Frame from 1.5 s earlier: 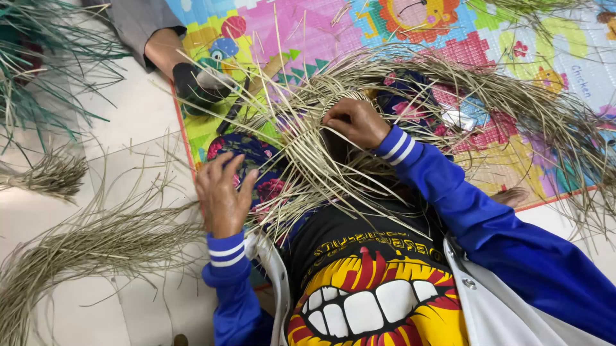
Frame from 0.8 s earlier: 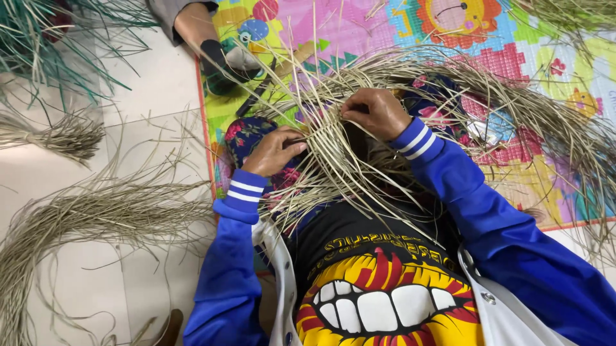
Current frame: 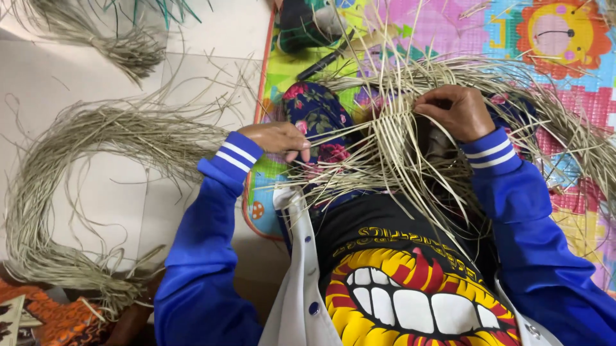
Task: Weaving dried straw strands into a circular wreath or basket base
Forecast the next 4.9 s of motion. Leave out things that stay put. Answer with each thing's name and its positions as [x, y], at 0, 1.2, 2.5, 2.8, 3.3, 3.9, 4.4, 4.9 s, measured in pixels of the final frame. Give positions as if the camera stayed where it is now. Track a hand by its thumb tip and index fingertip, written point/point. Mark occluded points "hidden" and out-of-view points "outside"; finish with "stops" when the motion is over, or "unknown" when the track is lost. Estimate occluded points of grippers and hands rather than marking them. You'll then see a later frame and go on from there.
partly woven straw basket: [416, 135] [406, 131] [416, 127] [418, 120] [435, 110] [427, 114] [427, 127] [425, 118]
left hand: [307, 144]/[306, 161] [258, 147]/[260, 162] [415, 109]/[393, 107] [421, 105]/[386, 111] [414, 103]/[411, 101] [408, 106]/[402, 106] [417, 118]/[387, 126] [394, 111]/[389, 112]
right hand: [415, 113]/[420, 104] [409, 111]/[415, 106] [416, 108]/[420, 108] [413, 111]/[422, 109] [428, 106]/[424, 103] [423, 106]/[424, 97] [412, 117]/[418, 111] [421, 113]/[418, 114]

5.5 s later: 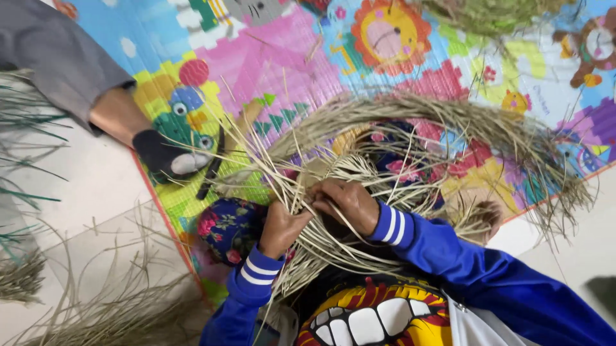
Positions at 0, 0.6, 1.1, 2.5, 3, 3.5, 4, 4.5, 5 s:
partly woven straw basket: [327, 197] [327, 165] [332, 184] [336, 187] [330, 167] [349, 169] [346, 183] [333, 185] [340, 170]
left hand: [313, 202]/[303, 220] [313, 177]/[298, 201] [314, 189]/[314, 184] [318, 188]/[315, 178] [321, 169]/[312, 170] [323, 170]/[318, 171] [334, 184]/[324, 175] [323, 179]/[318, 169] [327, 167]/[316, 165]
right hand: [313, 205]/[312, 192] [318, 187]/[314, 184] [326, 185]/[324, 186] [330, 178]/[334, 175] [328, 182]/[325, 175] [333, 188]/[327, 183] [341, 204]/[333, 202] [321, 212]/[318, 201] [339, 194]/[343, 188]

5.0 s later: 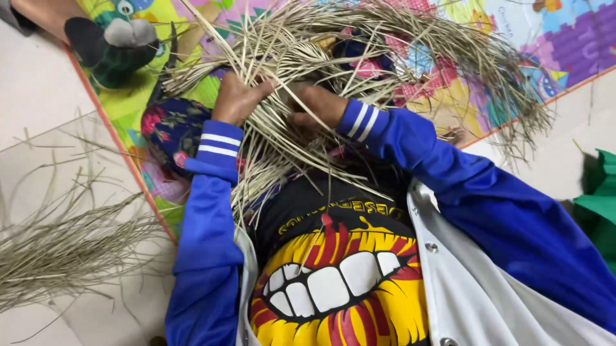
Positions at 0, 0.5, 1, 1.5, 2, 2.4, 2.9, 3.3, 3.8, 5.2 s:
partly woven straw basket: [289, 91] [276, 92] [267, 97] [273, 83] [293, 72] [278, 73] [249, 84] [249, 88] [263, 87] [287, 98]
left hand: [274, 88]/[262, 87] [249, 70]/[242, 73] [248, 90]/[237, 87] [233, 73]/[197, 71] [238, 68]/[216, 74] [231, 74]/[219, 62] [221, 73]/[201, 75] [227, 80]/[213, 80] [245, 59]/[233, 70] [236, 105]/[232, 115]
right hand: [288, 117]/[294, 112] [271, 119]/[282, 105] [282, 109]/[288, 116] [363, 31]/[368, 51] [428, 45]/[424, 59] [424, 58]/[407, 63] outside/[425, 26] [317, 26]/[335, 58] [243, 91]/[233, 93] [317, 65]/[311, 56]

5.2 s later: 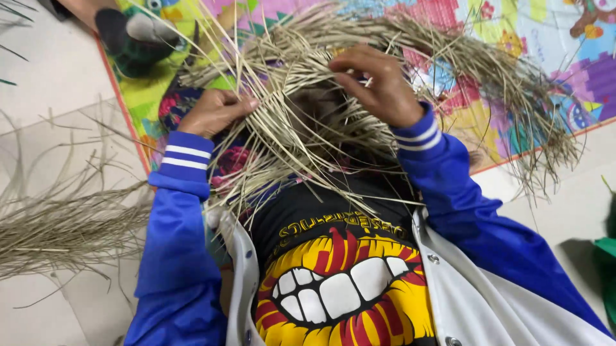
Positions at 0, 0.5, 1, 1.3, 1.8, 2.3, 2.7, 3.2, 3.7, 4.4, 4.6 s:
partly woven straw basket: [303, 104] [292, 93] [283, 90] [278, 91] [283, 95] [288, 93] [287, 94] [289, 94] [291, 87] stops
left hand: [254, 105]/[249, 113] [254, 93]/[250, 101] [255, 94]/[252, 103] [262, 91]/[259, 99] [252, 103]/[254, 108] [253, 103]/[255, 105] [252, 106]/[245, 115] [258, 99]/[260, 104] [257, 90]/[257, 80] [262, 95]/[252, 106] [258, 92]/[258, 86]
right hand: [335, 77]/[331, 68] [291, 112]/[276, 104] [275, 114]/[263, 103] [266, 108]/[254, 84] [262, 96]/[251, 80] [269, 94]/[256, 79] [261, 99]/[257, 89] [263, 91]/[259, 84] [259, 87]/[256, 71] [254, 73]/[255, 64] [262, 85]/[264, 72]

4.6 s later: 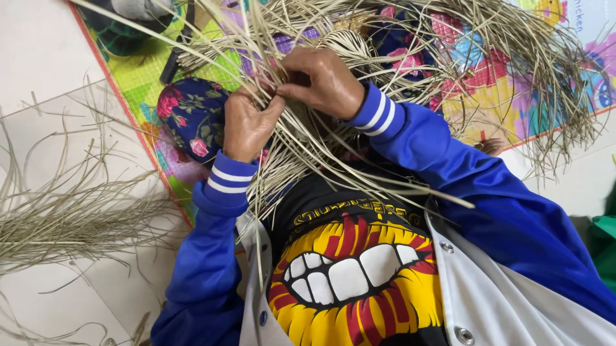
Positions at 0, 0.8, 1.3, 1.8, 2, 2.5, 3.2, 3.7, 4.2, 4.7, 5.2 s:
left hand: [277, 99]/[277, 91] [283, 93]/[279, 86] [284, 90]/[281, 96] [284, 96]/[284, 85] [287, 76]/[272, 73] [226, 98]/[254, 109] [264, 121]/[267, 122] [262, 121]/[266, 122] [266, 120]/[266, 96] [267, 116]/[264, 103] [266, 116]/[261, 106]
right hand: [282, 91]/[284, 77] [282, 79]/[281, 63] [305, 104]/[298, 103] [277, 55]/[292, 37] [286, 146]/[285, 135] [327, 146]/[313, 131] [315, 126]/[308, 118] [280, 109]/[279, 105] [302, 124]/[293, 119] [295, 129]/[292, 123] [310, 142]/[288, 136]

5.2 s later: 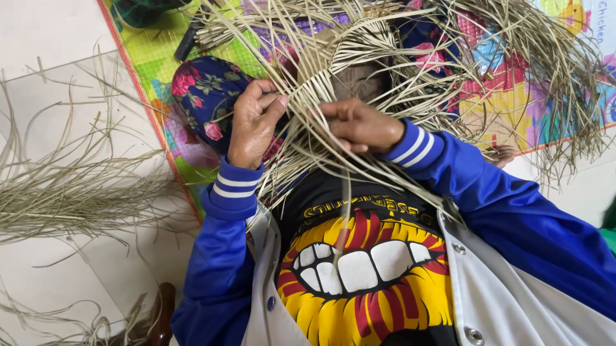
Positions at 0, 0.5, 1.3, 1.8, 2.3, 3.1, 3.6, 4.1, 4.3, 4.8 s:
partly woven straw basket: [337, 82] [340, 87] [338, 85] [338, 86] [337, 88] [338, 89] [342, 86] [345, 84] [347, 81] [352, 85]
left hand: [288, 98]/[284, 87] [289, 103]/[285, 94] [285, 99]/[276, 80] [288, 101]/[289, 95] [289, 100]/[284, 86] [286, 100]/[285, 102] [294, 95]/[293, 100] [297, 84]/[297, 81] [301, 87]/[300, 94] [319, 77]/[290, 97]
right hand: [329, 129]/[308, 121] [322, 84]/[307, 67] [303, 106]/[292, 100] [284, 97]/[292, 86] [298, 106]/[293, 104] [306, 110]/[302, 104] [291, 75]/[288, 64] [311, 101]/[311, 100] [303, 86]/[305, 90] [302, 157]/[311, 145]

